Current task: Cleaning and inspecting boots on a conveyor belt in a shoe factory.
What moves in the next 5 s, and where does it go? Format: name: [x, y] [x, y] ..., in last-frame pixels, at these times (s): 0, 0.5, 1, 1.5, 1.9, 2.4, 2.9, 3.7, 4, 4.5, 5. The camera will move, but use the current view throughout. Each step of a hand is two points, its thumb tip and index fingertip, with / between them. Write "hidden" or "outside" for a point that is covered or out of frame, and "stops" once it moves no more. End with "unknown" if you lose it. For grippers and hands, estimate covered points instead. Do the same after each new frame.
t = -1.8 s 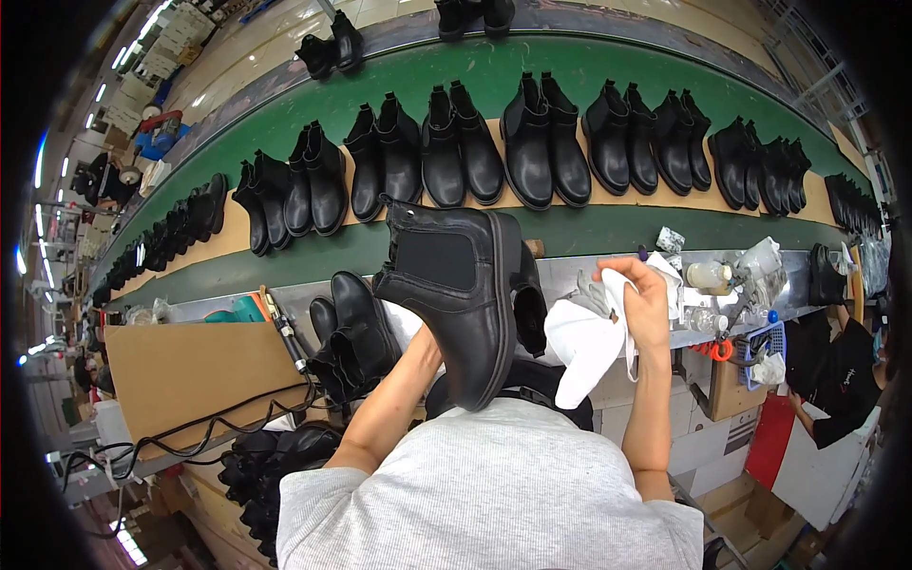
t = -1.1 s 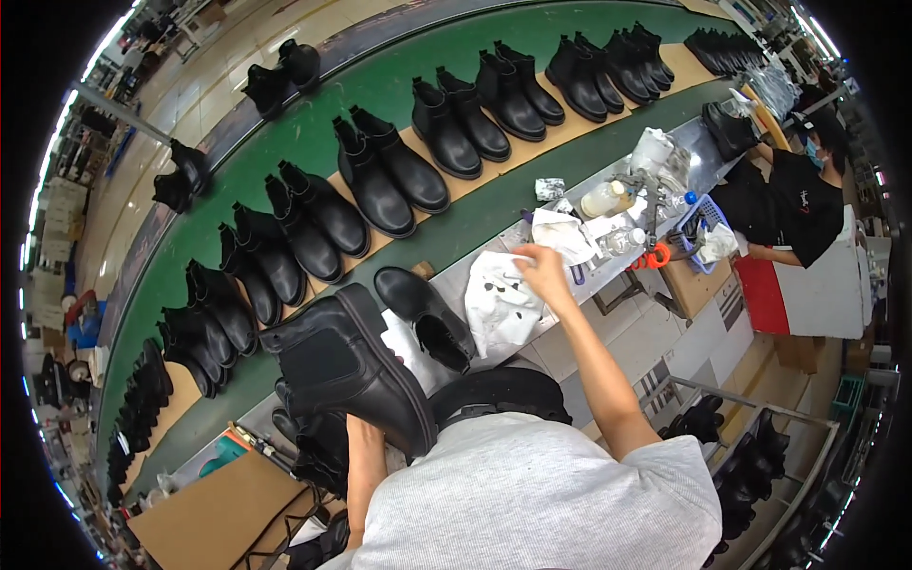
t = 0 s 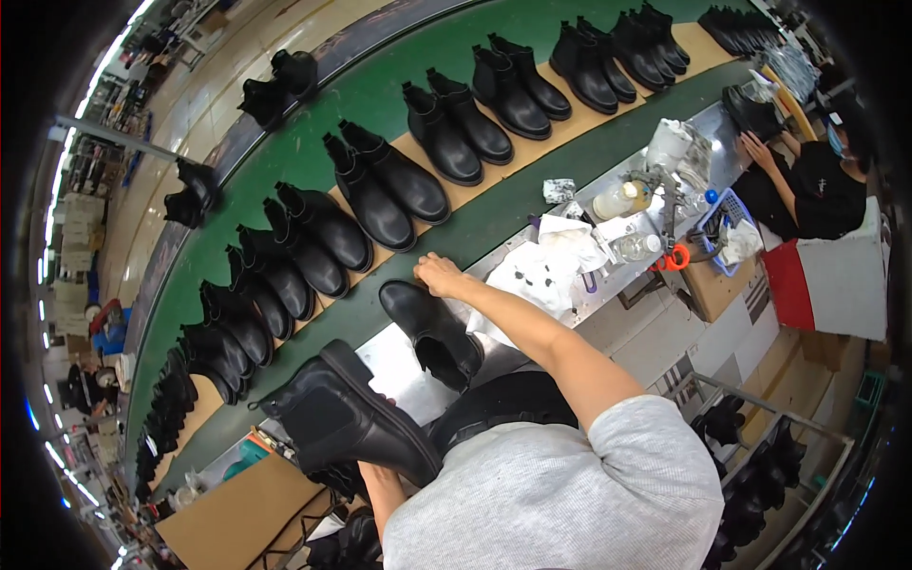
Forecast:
black ankle boot: [346, 413] [349, 400] [360, 381] [361, 371] [362, 368] [357, 374] [370, 376] [370, 376] [355, 380] [351, 372] [349, 384]
black ankle boot: [430, 332] [430, 332] [430, 332] [430, 332] [430, 332] [430, 332] [430, 332] [430, 332] [430, 332] [430, 332] [440, 298]
white rag: [570, 242] [581, 244] [596, 271] [617, 224] [583, 249] [516, 297] [412, 369] [462, 275] [532, 277] stops
small brown cleaning block: [426, 276] [479, 283] stops
left hand: [344, 409]/[364, 392] [341, 397]/[364, 382] [348, 376]/[376, 363] [367, 293]/[399, 286] [395, 193]/[431, 191] [353, 312]/[380, 304] [341, 401]/[361, 391] [340, 362]/[360, 356] [354, 365]/[371, 358] [335, 374]/[316, 353] [359, 408]/[359, 389]
right hand: [432, 283]/[420, 277] [544, 229]/[538, 211] [620, 229]/[617, 209] [632, 187]/[622, 181] [579, 256]/[585, 229] [603, 194]/[594, 188] [380, 353]/[383, 341] [451, 235]/[447, 222] [499, 260]/[500, 237] [456, 355]/[457, 313] [470, 311]/[457, 300]

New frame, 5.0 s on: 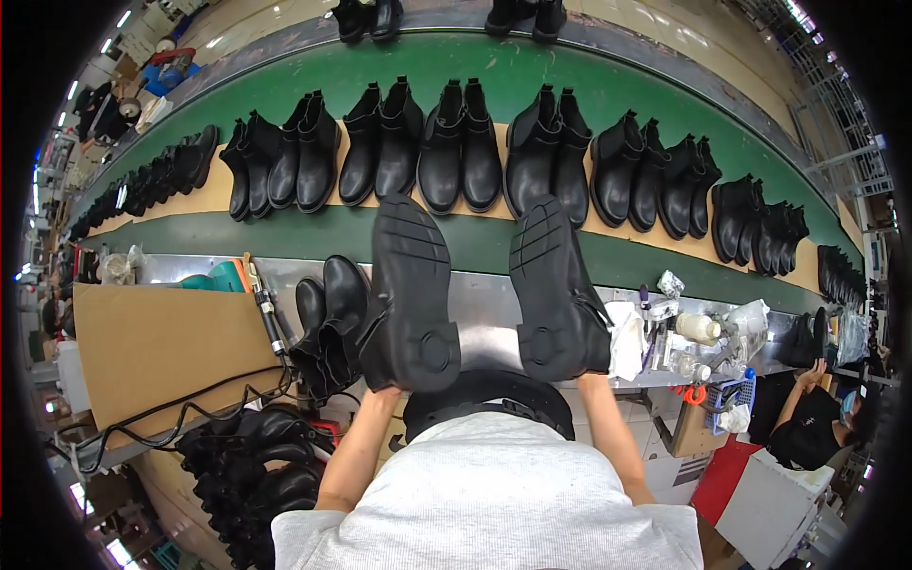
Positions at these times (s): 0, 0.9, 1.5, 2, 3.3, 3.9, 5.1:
black ankle boot: [410, 296] [448, 305] [436, 302] [423, 297] [270, 158] [210, 155] [210, 155]
black ankle boot: [556, 292] [517, 306] [539, 306] [555, 302] [308, 132] [232, 146] [232, 146]
black ankle boot: [261, 164] [261, 164] [261, 164] [261, 164] [261, 164] [261, 164] [422, 284]
black ankle boot: [238, 171] [238, 171] [238, 171] [238, 171] [238, 171] [238, 171] [475, 276]
left hand: [403, 326]/[414, 308] [419, 320]/[409, 295] [448, 258]/[439, 237] [435, 244]/[439, 225] [265, 204]/[258, 221] [220, 167]/[207, 160] [455, 330]/[459, 320]
right hand: [568, 321]/[560, 304] [541, 318]/[550, 293] [531, 275]/[532, 249] [554, 249]/[538, 242] [477, 260]/[491, 225] [521, 366]/[537, 317] [498, 280]/[496, 265]

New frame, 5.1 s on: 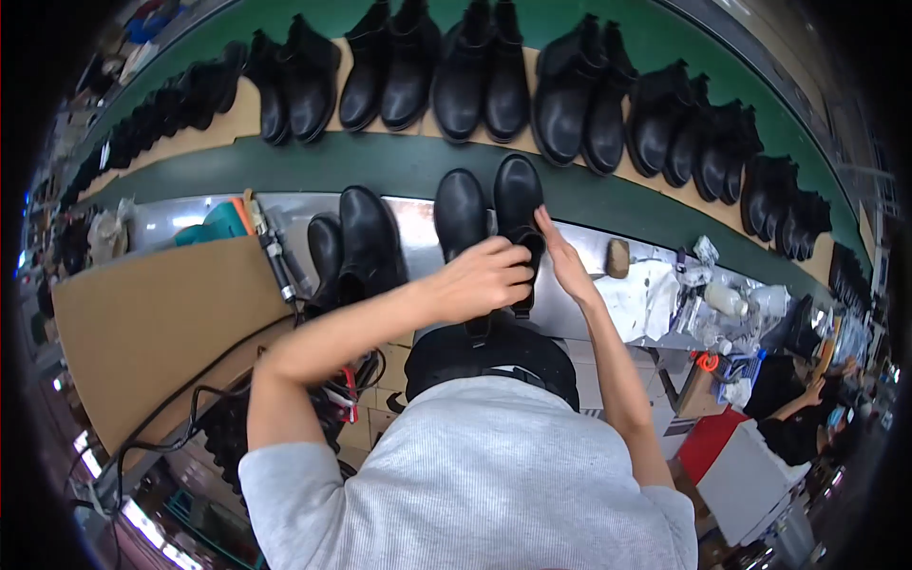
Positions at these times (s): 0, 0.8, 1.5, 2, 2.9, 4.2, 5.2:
black ankle boot: [462, 228] [503, 258] [485, 228] [503, 228] [507, 165] [490, 272] [465, 208]
black ankle boot: [519, 221] [569, 231] [602, 246] [594, 233] [576, 175] [610, 290] [515, 241]
left hand: [502, 287]/[507, 276] [453, 215]/[482, 230] [495, 240]/[504, 226] [482, 238]/[497, 213] [466, 177]/[484, 198] [517, 216]/[526, 193] [461, 251]/[451, 245]
right hand: [546, 230]/[539, 210] [585, 243]/[562, 235] [620, 228]/[577, 216] [621, 219]/[597, 211] [604, 190]/[571, 194] [602, 223]/[561, 197] [556, 247]/[540, 250]

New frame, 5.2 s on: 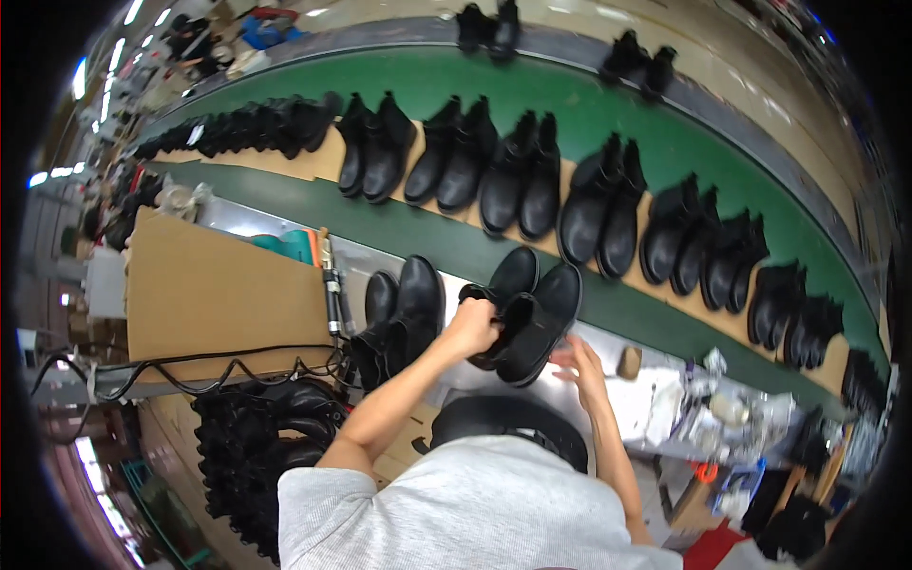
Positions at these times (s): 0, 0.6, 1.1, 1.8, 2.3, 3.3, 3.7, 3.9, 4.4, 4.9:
black ankle boot: [506, 289] [296, 82] [349, 106] [340, 118] stops
black ankle boot: [542, 325] [327, 90] [374, 111] [363, 123] stops
black ankle boot: [386, 150] [386, 150] [386, 150] [421, 126] [497, 338] [551, 318] [516, 294] [509, 309] [535, 321] [553, 294]
black ankle boot: [353, 147] [353, 147] [353, 147] [475, 182] [546, 322] [538, 264] [603, 324] [606, 332] [604, 331] [599, 311]
left hand: [494, 328]/[487, 320] [306, 112]/[305, 113] [331, 120]/[325, 113] [434, 180]/[435, 175] [467, 312]/[475, 318] [521, 305]/[544, 306] [502, 279]/[530, 286] [510, 293]/[538, 296] [518, 327]/[513, 284] [530, 282]/[530, 284]
right hand: [576, 340]/[563, 343] [562, 409]/[587, 384] [554, 399]/[591, 391] [595, 329]/[614, 308] [580, 318]/[569, 320] [607, 316]/[610, 302] [612, 326]/[607, 303] [589, 342]/[596, 319] [623, 320]/[638, 307] [616, 315]/[595, 308]

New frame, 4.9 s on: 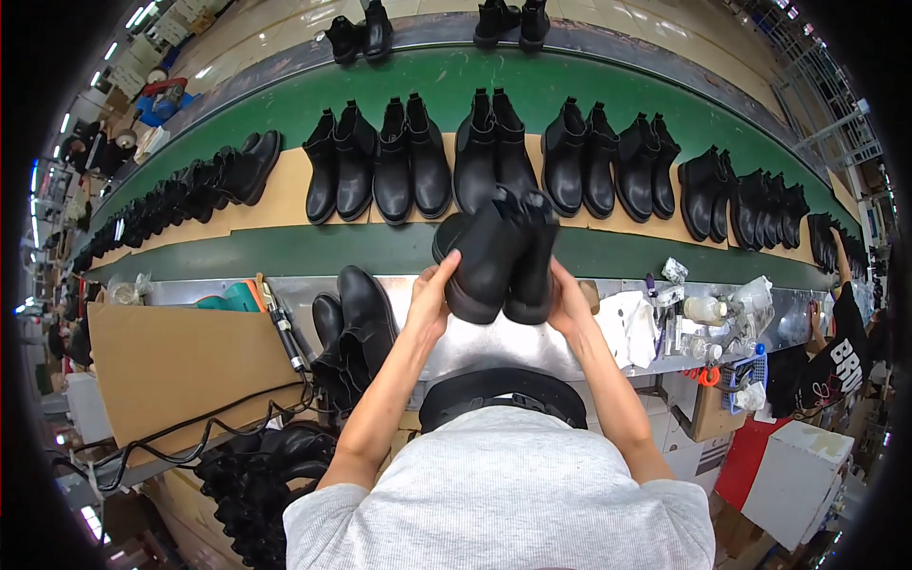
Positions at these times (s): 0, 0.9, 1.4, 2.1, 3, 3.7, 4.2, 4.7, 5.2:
black ankle boot: [482, 259] [436, 301] [490, 335] [490, 352] [497, 357] [495, 361] [494, 350] [493, 342] [537, 348]
black ankle boot: [532, 259] [545, 282] stops
small brown cleaning block: [589, 295] [587, 292] [534, 298] [502, 306] [488, 310] [484, 313] [579, 315] hidden hidden
left hand: [454, 254]/[459, 259] [416, 299]/[435, 267] [501, 324]/[469, 290] [497, 329]/[471, 323] [503, 335]/[477, 326] [506, 342]/[488, 330] [501, 337]/[480, 325] [472, 316]/[465, 307] [527, 325]/[514, 315]
right hand: [551, 258]/[529, 259] [579, 284]/[594, 278] [544, 289]/[539, 264] [490, 307]/[495, 288] [492, 316]/[494, 293] [490, 323]/[491, 302] [559, 315]/[565, 299] [605, 329]/[611, 319] [676, 321]/[680, 322]

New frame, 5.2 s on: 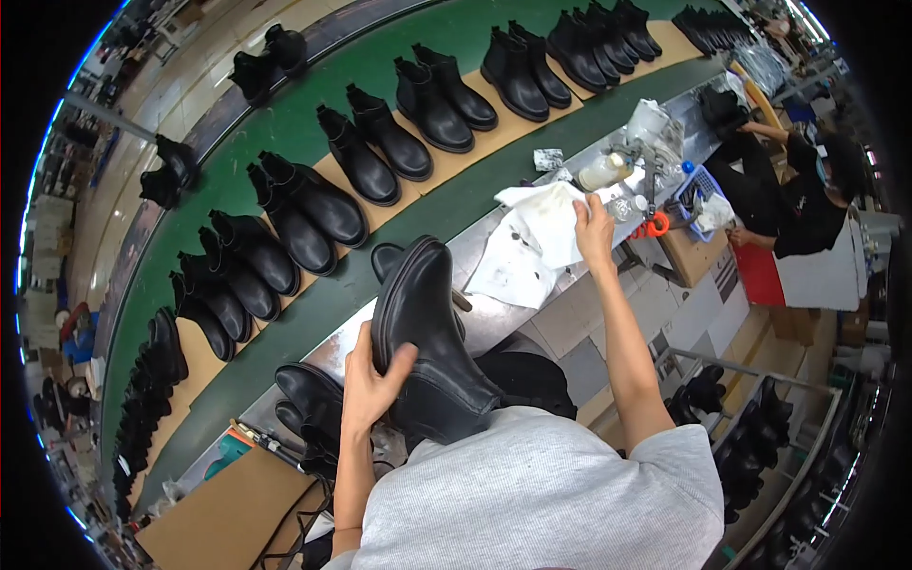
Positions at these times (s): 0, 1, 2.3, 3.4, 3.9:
black ankle boot: [430, 342] [506, 312] [515, 339] [502, 339] [486, 325]
stained white cloth: [510, 268] [603, 286] [558, 310] [540, 303] [539, 279]
white rag: [549, 215] [571, 204] stops
left hand: [397, 335]/[389, 330] [507, 330]/[463, 278] [526, 332]/[480, 301] [513, 333]/[472, 305] [492, 324]/[444, 304]
right hand: [577, 205]/[583, 202] [619, 236]/[616, 225] [529, 285]/[506, 254] [509, 282]/[486, 258] [537, 247]/[495, 222]

